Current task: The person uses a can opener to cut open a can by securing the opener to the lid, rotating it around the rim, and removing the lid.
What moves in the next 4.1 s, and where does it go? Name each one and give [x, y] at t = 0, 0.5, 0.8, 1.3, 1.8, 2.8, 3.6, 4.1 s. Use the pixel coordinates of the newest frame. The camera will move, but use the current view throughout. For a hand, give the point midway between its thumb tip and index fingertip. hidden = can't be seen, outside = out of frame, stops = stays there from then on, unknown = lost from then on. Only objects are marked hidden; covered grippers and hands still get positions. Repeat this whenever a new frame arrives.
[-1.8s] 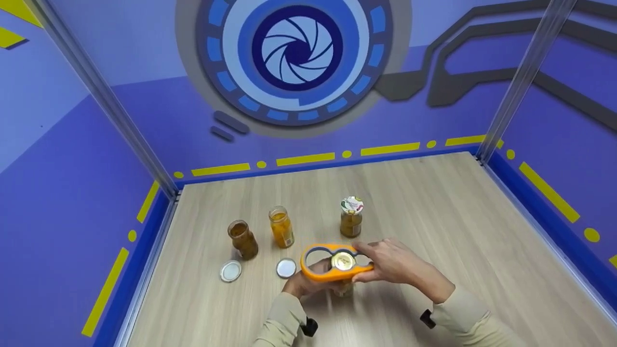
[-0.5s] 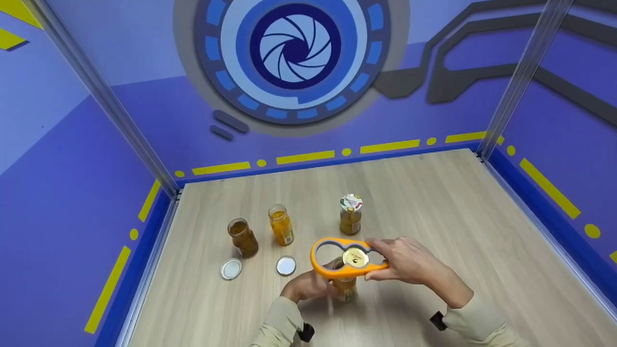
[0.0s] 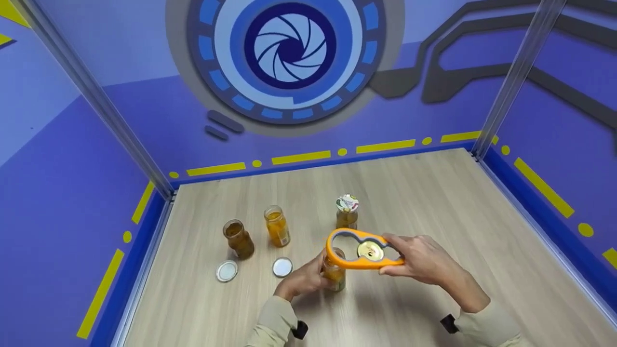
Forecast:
orange jar opener: [364, 250] [371, 247] [372, 248] [375, 247] [376, 248] [368, 253] [354, 269] [348, 281]
glass jar with orange contents: [335, 273] [323, 251] [319, 239] [314, 224] stops
gold jar lid: [370, 252] [376, 250] [376, 251] [380, 250] [381, 251] [373, 256] [359, 270] [353, 282]
left hand: [341, 272] [329, 251] [322, 240] [317, 228] [317, 224] [319, 238] [360, 262] [358, 271]
right hand: [382, 259] [389, 259] [390, 259] [392, 258] [393, 259] [386, 264] [373, 276] [365, 286]

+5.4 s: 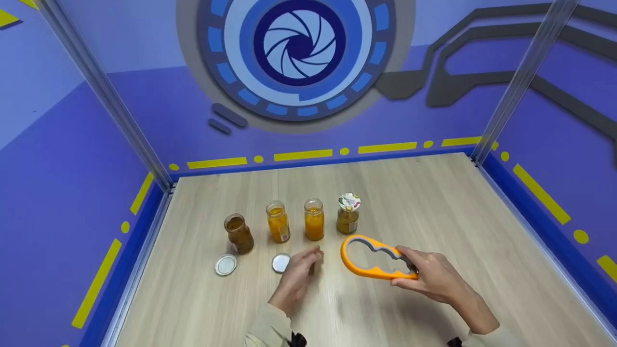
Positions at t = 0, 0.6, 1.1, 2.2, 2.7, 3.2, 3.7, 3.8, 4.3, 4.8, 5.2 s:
orange jar opener: [379, 258] [389, 254] [397, 252] [410, 248] [409, 245] [394, 246] [382, 250] [379, 252] [371, 253] [368, 254] [365, 257]
glass jar with olive-yellow contents: [347, 218] [347, 218] [347, 218] [351, 216] [358, 233] [361, 257] [367, 273] [368, 274] [367, 273] [367, 274] [367, 278]
white patterned jar lid: [349, 201] [349, 201] [349, 201] [350, 201] [357, 216] [365, 240] [368, 252] stops
left hand: [323, 254] [328, 253] [328, 257] [353, 206] [361, 219] [367, 242] [371, 259] [373, 263] [376, 269] stops
right hand: [394, 271] [404, 266] [412, 266] [424, 264] [424, 260] [409, 262] [397, 261] [394, 262] [386, 262] [386, 253] [383, 255]

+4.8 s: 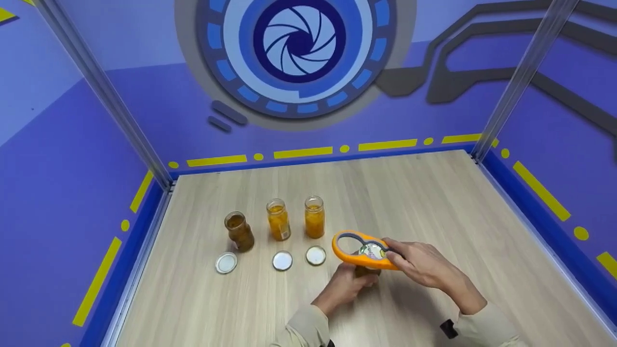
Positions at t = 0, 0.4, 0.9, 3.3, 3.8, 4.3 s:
orange jar opener: [368, 252] [366, 254] [366, 255] [361, 266] [362, 264] [360, 257]
white patterned jar lid: [373, 252] [371, 254] [372, 255] [366, 264] [366, 262] [365, 257]
right hand: [387, 250] [384, 252] [384, 253] [378, 268] stops

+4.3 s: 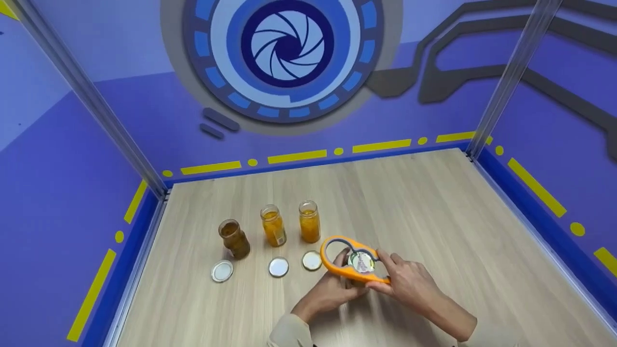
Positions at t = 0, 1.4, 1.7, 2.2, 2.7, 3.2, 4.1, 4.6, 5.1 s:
orange jar opener: [356, 261] [350, 258] [350, 257] [349, 256] [347, 256] [347, 255] [347, 252] [346, 248] [346, 245]
glass jar with olive-yellow contents: [356, 283] hidden hidden hidden hidden [350, 277] [349, 275] [347, 272] [346, 271]
white patterned jar lid: [361, 261] [356, 261] [356, 261] [354, 258] [353, 257] [353, 254] [352, 252] [352, 249] [352, 246]
left hand: [361, 268] [355, 267] [355, 270] [358, 272] [361, 268] [361, 266] [355, 262] [344, 263] [348, 266]
right hand: [374, 270] [366, 276] [366, 274] [366, 269] [366, 267] [367, 261] stops

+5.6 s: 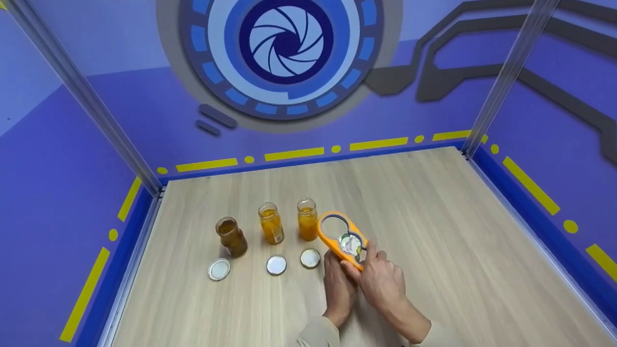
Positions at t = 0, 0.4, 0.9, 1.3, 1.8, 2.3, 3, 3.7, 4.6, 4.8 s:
orange jar opener: [345, 241] [345, 241] [347, 244] [349, 249] [355, 238] [385, 226] [415, 219] [420, 223] [405, 227] [399, 228]
glass jar with olive-yellow contents: hidden hidden hidden hidden [350, 260] [350, 252] [349, 233] [348, 217] stops
white patterned jar lid: [351, 244] [351, 244] [353, 247] [354, 251] [361, 240] [390, 229] [421, 221] [427, 225] [410, 229] [405, 231]
left hand: [349, 258] [351, 254] [351, 255] [358, 265] [362, 260] [358, 257] [356, 236] [353, 219] [355, 237] [358, 238]
right hand: [359, 256] [359, 258] [362, 262] [366, 264] [373, 254] [402, 244] [431, 239] [436, 242] [420, 247] [414, 247]

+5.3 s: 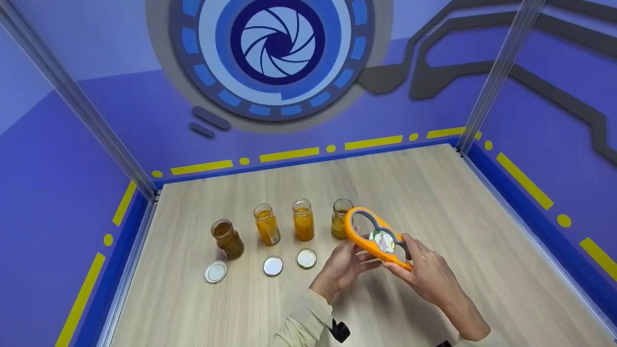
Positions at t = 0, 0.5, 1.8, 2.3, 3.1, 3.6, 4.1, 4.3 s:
orange jar opener: [377, 238] [368, 253] [362, 268] [374, 257] [408, 233] [416, 226] [415, 231] [414, 231]
white patterned jar lid: [383, 241] [373, 255] [364, 270] [339, 273] [337, 251] [347, 247] [349, 251] [352, 253]
left hand: [370, 236] [375, 243] [373, 269] [348, 261] [352, 252] [358, 247] [356, 254] [359, 257]
right hand: [394, 254] [385, 265] [380, 278] [391, 270] [424, 248] [429, 245] stops

